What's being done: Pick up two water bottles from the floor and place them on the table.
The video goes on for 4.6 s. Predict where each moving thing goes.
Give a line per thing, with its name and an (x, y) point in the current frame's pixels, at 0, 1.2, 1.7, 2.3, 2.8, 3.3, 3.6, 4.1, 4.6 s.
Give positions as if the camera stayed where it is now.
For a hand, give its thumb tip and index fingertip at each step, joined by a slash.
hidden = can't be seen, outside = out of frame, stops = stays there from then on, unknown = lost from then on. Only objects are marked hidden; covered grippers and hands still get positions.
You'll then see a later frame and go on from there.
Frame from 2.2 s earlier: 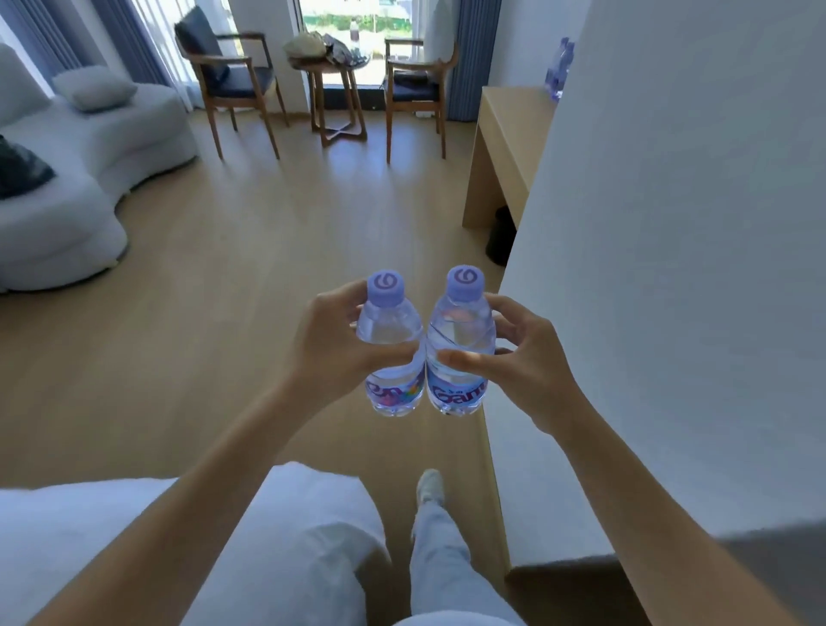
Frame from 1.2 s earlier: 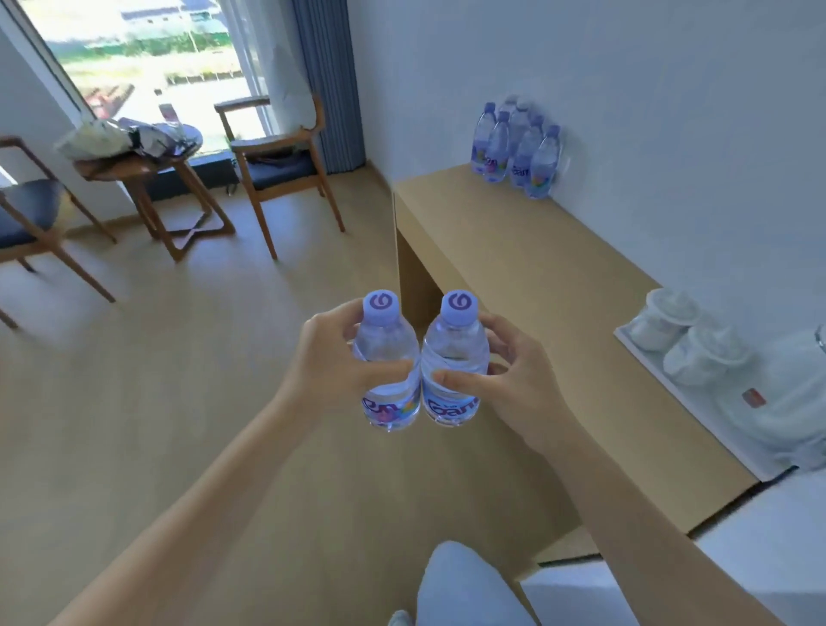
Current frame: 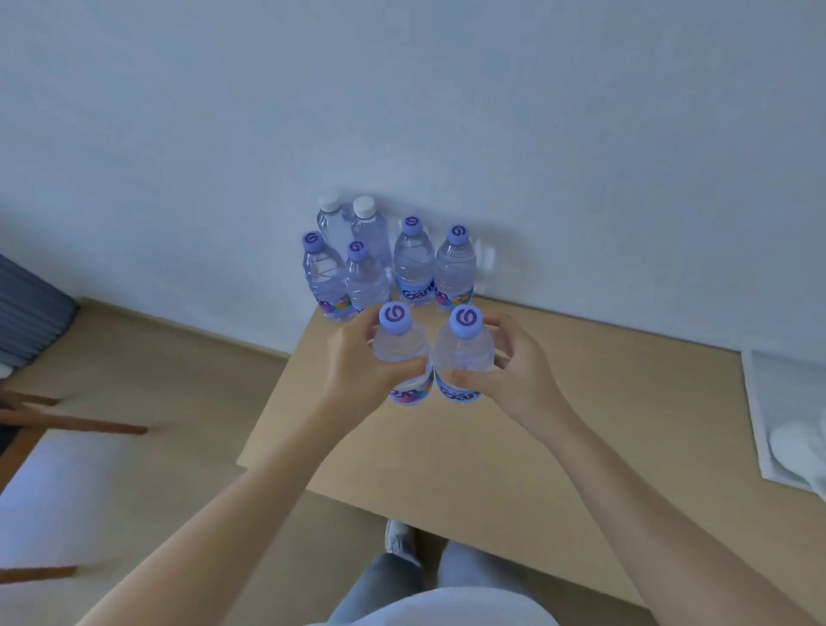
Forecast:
water bottle with blue cap and colorful label: (401, 351) (415, 314) (414, 314) (409, 307) (406, 304) (406, 304) (406, 304) hidden hidden
water bottle with blue cap and blue label: (463, 352) (461, 318) (461, 316) (455, 308) (453, 309) (453, 309) (453, 309) hidden hidden
left hand: (420, 363)/(410, 327) (423, 313)/(424, 273) (423, 310)/(404, 269) (418, 307)/(401, 266) (414, 337)/(389, 294) (567, 476)/(569, 425) outside unknown
right hand: (446, 376)/(463, 318) (450, 330)/(462, 291) (442, 331)/(463, 295) (440, 326)/(460, 286) (464, 357)/(514, 311) (599, 515)/(667, 496) outside unknown

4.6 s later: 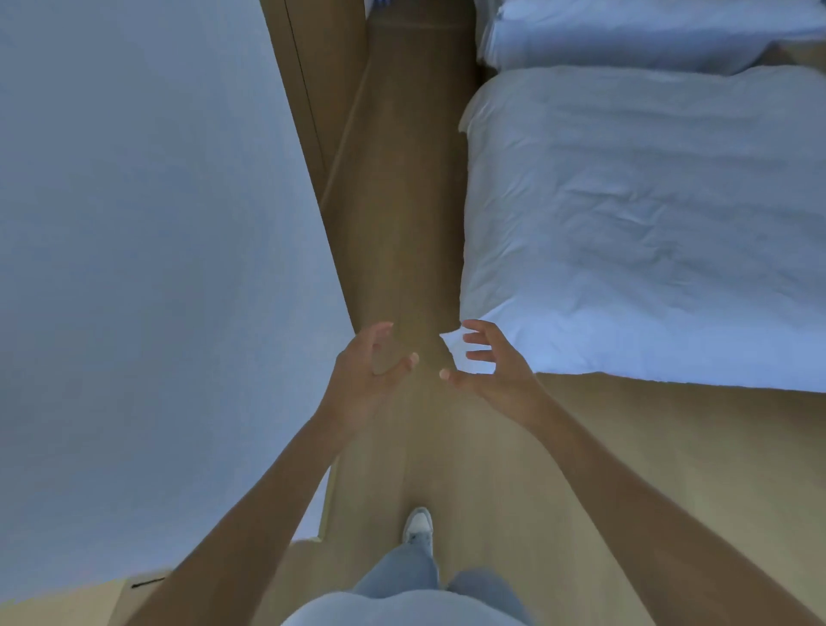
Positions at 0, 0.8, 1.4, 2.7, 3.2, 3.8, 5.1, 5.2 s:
left hand: (416, 351)/(393, 322) (443, 85)/(426, 81) outside outside outside outside outside outside
right hand: (439, 373)/(459, 321) (463, 92)/(470, 78) outside outside outside outside outside outside

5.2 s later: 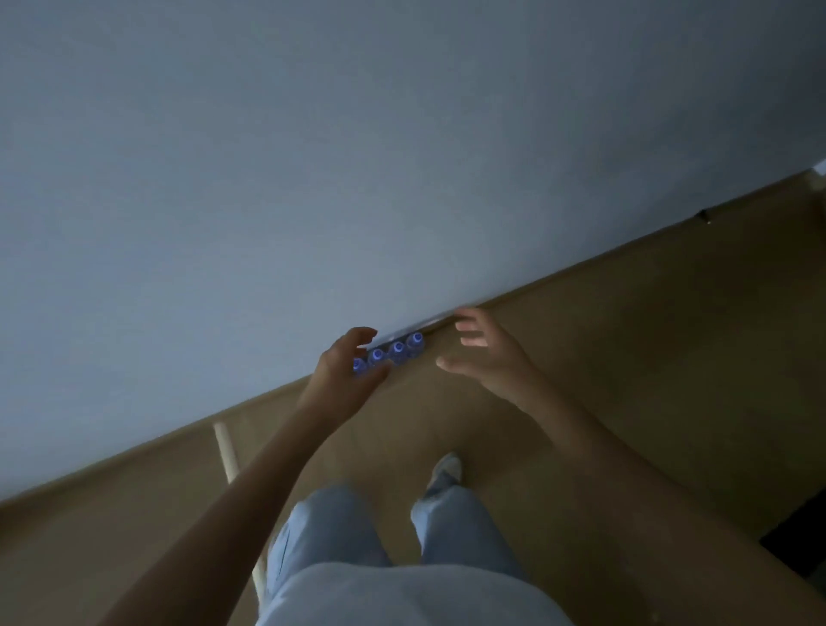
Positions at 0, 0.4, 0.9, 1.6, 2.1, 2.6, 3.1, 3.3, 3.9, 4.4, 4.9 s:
water bottle with blue cap and colorful label: (399, 351) (399, 351) (399, 351) (399, 351) (401, 350) (408, 350) (416, 352) (414, 357) (235, 584) outside hidden
water bottle with blue cap and blue label: (416, 342) (416, 342) (416, 342) (416, 342) (416, 344) (423, 343) (435, 340) (433, 338) (266, 490) outside hidden
left hand: (386, 364)/(373, 331) (450, 324)/(431, 299) (461, 331)/(449, 316) (415, 350)/(400, 339) (412, 353)/(394, 342) (415, 355)/(406, 345) (428, 357)/(410, 343) (431, 361)/(411, 346) (274, 555)/(185, 587) unknown
right hand: (439, 360)/(455, 311) (491, 306)/(491, 265) (493, 312)/(485, 281) (432, 346)/(427, 325) (420, 354)/(412, 333) (422, 354)/(417, 342) (433, 356)/(434, 341) (432, 360)/(426, 338) (284, 525)/(232, 473) outside unknown

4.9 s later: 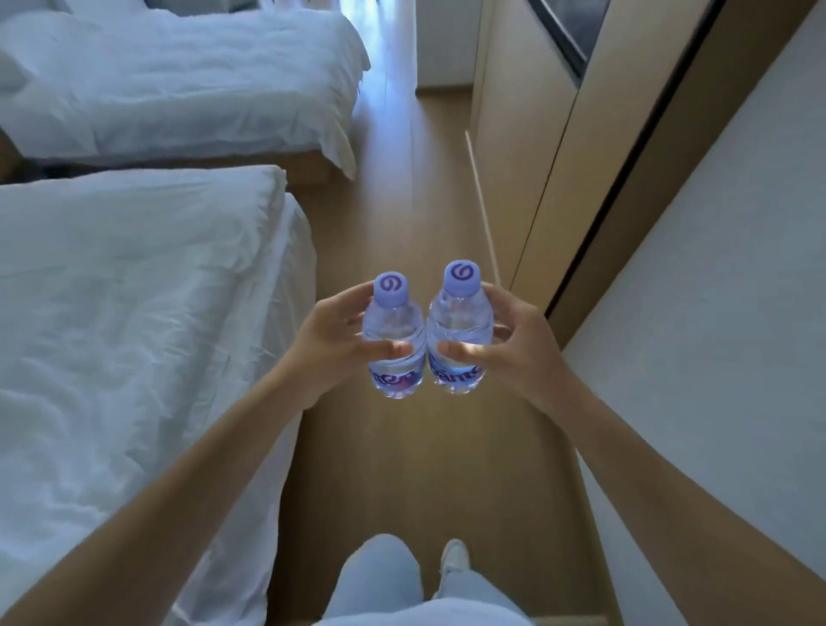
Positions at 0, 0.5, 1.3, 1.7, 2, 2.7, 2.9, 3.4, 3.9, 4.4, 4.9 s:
water bottle with blue cap and colorful label: (394, 336) (349, 82) outside outside outside outside outside outside outside outside outside
water bottle with blue cap and blue label: (460, 328) (383, 80) outside outside outside outside outside outside outside outside outside
left hand: (409, 352)/(408, 302) (364, 120)/(364, 87) outside outside outside outside outside outside outside outside outside
right hand: (441, 347)/(452, 291) (385, 116)/(389, 91) outside outside outside outside outside outside outside outside outside

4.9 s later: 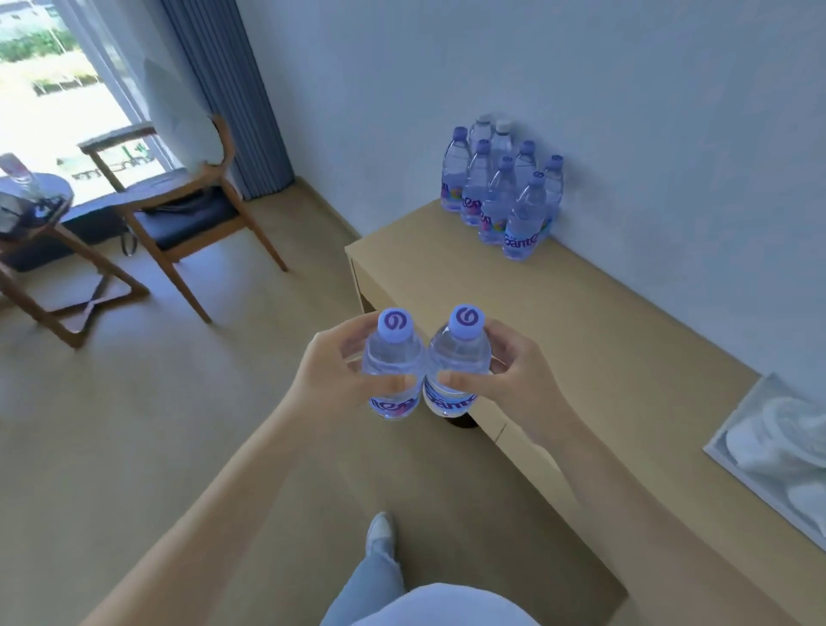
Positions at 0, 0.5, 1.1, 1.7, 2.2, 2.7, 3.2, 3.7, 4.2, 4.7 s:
water bottle with blue cap and colorful label: (394, 364) (420, 216) (468, 204) (472, 206) (473, 211) (473, 210) (471, 213) (471, 213) hidden hidden
water bottle with blue cap and blue label: (458, 361) (457, 219) (494, 211) (497, 210) (499, 226) (498, 226) (497, 227) (497, 227) hidden hidden
left hand: (411, 384)/(405, 323) (419, 225)/(433, 188) (462, 206)/(482, 187) (464, 209)/(486, 187) (469, 219)/(482, 188) (467, 220)/(481, 188) (440, 248)/(452, 228) (504, 405)/(548, 389) outside unknown
right hand: (442, 376)/(447, 331) (443, 228)/(458, 206) (478, 220)/(503, 201) (480, 218)/(507, 202) (481, 234)/(511, 226) (477, 235)/(516, 224) (462, 271)/(514, 274) (502, 442)/(569, 495) outside unknown

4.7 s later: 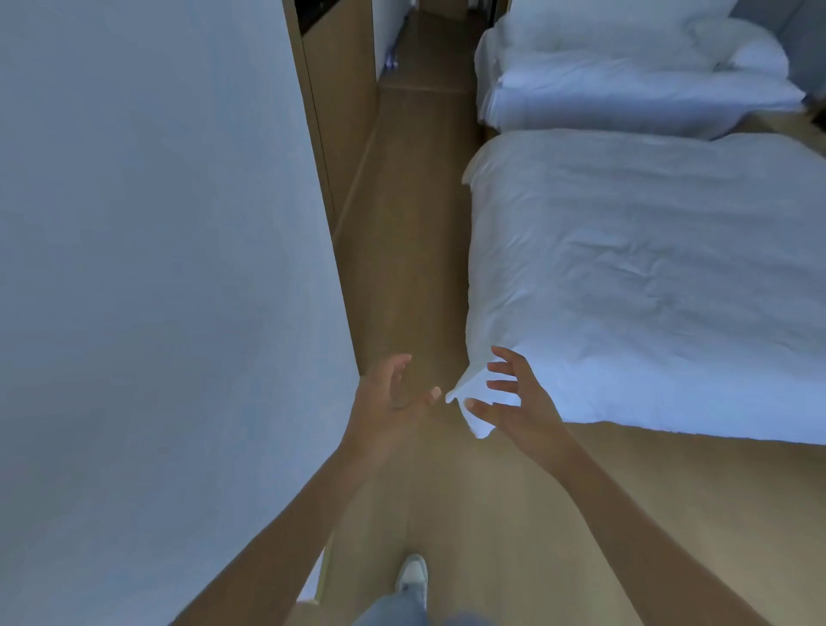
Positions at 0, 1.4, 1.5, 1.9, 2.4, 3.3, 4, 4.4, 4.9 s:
left hand: (439, 386)/(413, 352) (429, 53)/(423, 48) (430, 48)/(423, 43) (428, 18)/(422, 14) outside outside outside outside outside
right hand: (464, 400)/(489, 348) (442, 61)/(449, 56) (443, 57)/(450, 51) (441, 21)/(446, 14) outside outside outside outside outside

